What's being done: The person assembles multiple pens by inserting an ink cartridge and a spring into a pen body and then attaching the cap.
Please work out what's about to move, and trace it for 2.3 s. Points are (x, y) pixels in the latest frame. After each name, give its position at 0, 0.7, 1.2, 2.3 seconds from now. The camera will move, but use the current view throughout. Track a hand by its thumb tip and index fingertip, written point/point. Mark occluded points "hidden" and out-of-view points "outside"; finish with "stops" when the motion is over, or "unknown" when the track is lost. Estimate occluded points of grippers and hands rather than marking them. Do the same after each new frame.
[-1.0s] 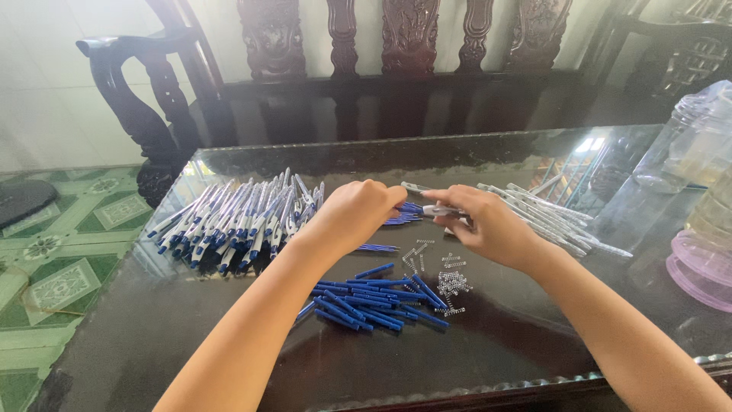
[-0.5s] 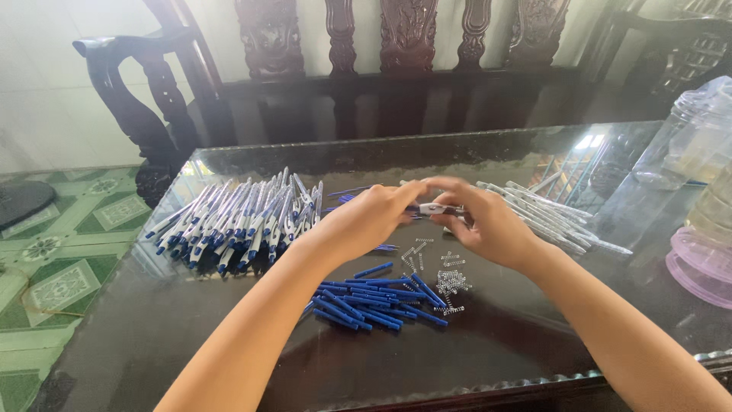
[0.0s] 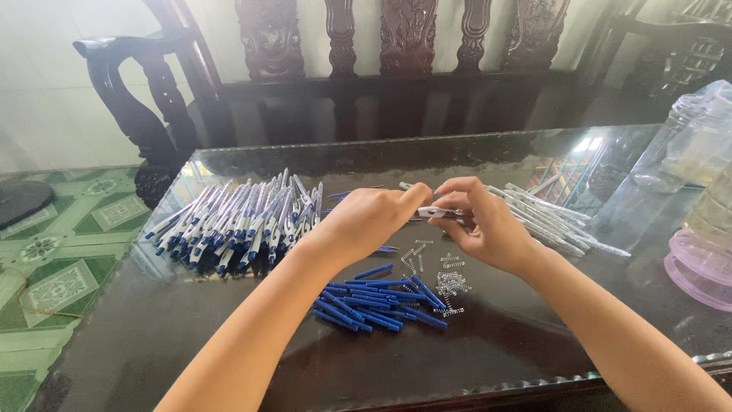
white and blue pen: (435, 212) (212, 184) hidden hidden
left hand: (404, 217)/(414, 203) (186, 195)/(184, 199) (191, 204)/(186, 200) (410, 237)/(412, 237)
right hand: (439, 223)/(443, 194) (476, 248)/(470, 226) (472, 236)/(470, 229) (450, 239)/(451, 239)

